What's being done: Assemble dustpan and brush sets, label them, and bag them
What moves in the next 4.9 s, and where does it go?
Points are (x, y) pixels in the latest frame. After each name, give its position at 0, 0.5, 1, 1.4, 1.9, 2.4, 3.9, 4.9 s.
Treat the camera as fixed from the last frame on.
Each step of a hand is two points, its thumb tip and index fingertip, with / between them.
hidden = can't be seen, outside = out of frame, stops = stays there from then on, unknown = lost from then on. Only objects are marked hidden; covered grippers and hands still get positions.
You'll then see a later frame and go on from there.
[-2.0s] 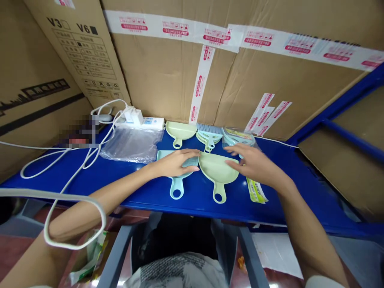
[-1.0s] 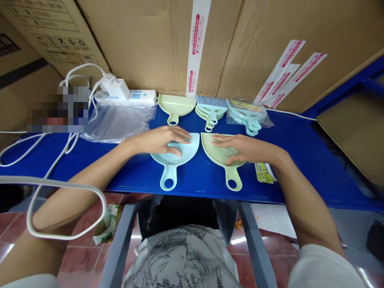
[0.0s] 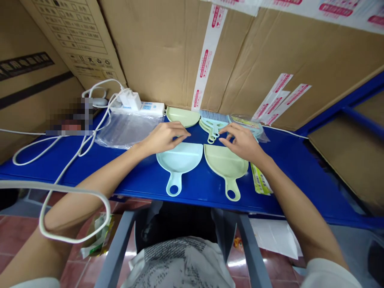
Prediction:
light blue hand brush: (214, 122) (214, 122) (213, 123) (213, 122) (209, 122) (222, 101) (180, 155) (178, 157)
left hand: (186, 136)/(191, 139) (178, 134)/(180, 137) (177, 134)/(178, 137) (178, 134)/(178, 138) (181, 127)/(179, 128) (186, 130)/(179, 99) (162, 108)/(161, 106) (169, 112)/(168, 112)
right hand: (220, 139)/(218, 136) (213, 137)/(206, 136) (208, 142)/(207, 137) (209, 141)/(207, 139) (213, 125)/(211, 126) (250, 89)/(247, 90) (195, 151)/(185, 149) (181, 176)/(171, 167)

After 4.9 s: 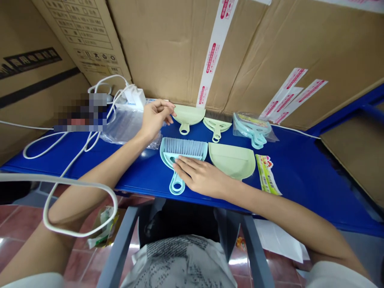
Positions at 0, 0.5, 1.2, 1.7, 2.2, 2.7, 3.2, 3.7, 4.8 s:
green brush with grey bristles: (217, 125) (217, 125) (217, 125) (217, 125) (217, 125) (235, 105) (233, 162) (232, 162) (235, 167)
left hand: (175, 109)/(173, 108) (177, 110)/(176, 110) (178, 113)/(178, 112) (181, 115)/(181, 115) (184, 134)/(186, 134) (183, 133)/(183, 135) (184, 132)/(183, 135) stops
right hand: (185, 174)/(174, 166) (186, 175)/(177, 168) (179, 193)/(184, 186) (180, 179)/(186, 173) (219, 135)/(211, 136) (256, 107)/(249, 99) (250, 198)/(233, 188) (245, 189)/(230, 173) (212, 133)/(212, 127)

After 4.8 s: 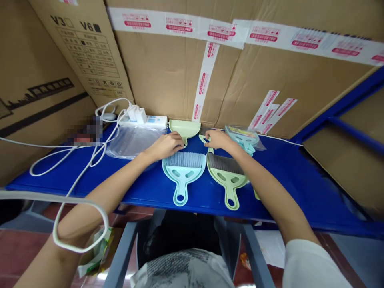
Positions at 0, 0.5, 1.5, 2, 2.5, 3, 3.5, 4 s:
yellow-green label card: (253, 177) (253, 177) (253, 177) (257, 179) (260, 180) (267, 168) (192, 146) (184, 159)
left hand: (183, 146)/(182, 149) (183, 146)/(182, 148) (179, 135)/(178, 138) (180, 137)/(180, 139) (182, 138)/(181, 142) (183, 138)/(182, 141) (188, 146)/(191, 144) (181, 156)/(186, 153)
right hand: (207, 144)/(207, 139) (210, 141)/(208, 138) (196, 180)/(186, 150) unknown

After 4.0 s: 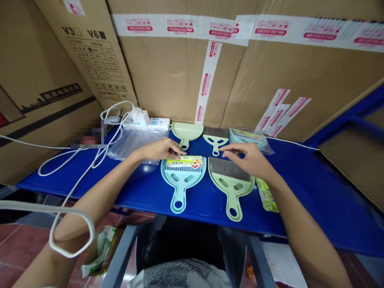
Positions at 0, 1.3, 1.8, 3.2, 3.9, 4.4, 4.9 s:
yellow-green label card: (267, 195) (287, 155) (229, 160) (225, 168) (228, 168) stops
left hand: (181, 160)/(187, 156) (185, 151)/(188, 149) (181, 147)/(184, 149) (184, 150)/(185, 153) (183, 150)/(184, 152) (184, 150)/(184, 152) (182, 187)/(201, 153)
right hand: (224, 151)/(218, 152) (297, 153)/(302, 146) (238, 159)/(241, 163) (228, 191)/(217, 156) (226, 173)/(228, 167) (228, 166)/(229, 159) (229, 158)/(227, 155)

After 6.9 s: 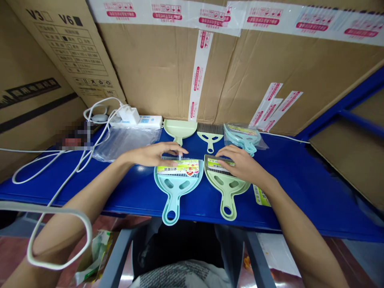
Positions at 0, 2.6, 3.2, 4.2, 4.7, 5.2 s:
left hand: (177, 166)/(189, 155) (182, 154)/(184, 155) (182, 155)/(183, 156) (182, 155)/(184, 155) (181, 150)/(182, 152) (179, 145)/(180, 146)
right hand: (219, 160)/(215, 160) outside/(196, 285) outside/(173, 284) unknown

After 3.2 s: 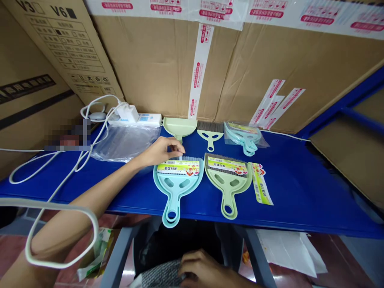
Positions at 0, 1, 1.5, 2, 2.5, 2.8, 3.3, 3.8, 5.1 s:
light blue dustpan: (177, 180) (177, 180) (177, 180) (177, 180) (177, 180) (180, 184) (203, 132) (209, 141) (222, 135)
light blue hand brush: (177, 180) (177, 180) (177, 180) (177, 180) (177, 179) (180, 183) (202, 131) (208, 140) (221, 134)
yellow-green label card: (178, 168) (179, 168) (178, 167) (178, 167) (178, 168) (179, 169) (205, 122) (215, 136) (232, 136)
left hand: (182, 154)/(183, 155) (182, 153)/(183, 154) (180, 148)/(182, 150) (178, 143)/(180, 144) (179, 141)/(178, 142) (169, 127)/(165, 125) (186, 140)/(193, 134) (182, 154)/(195, 139) unknown

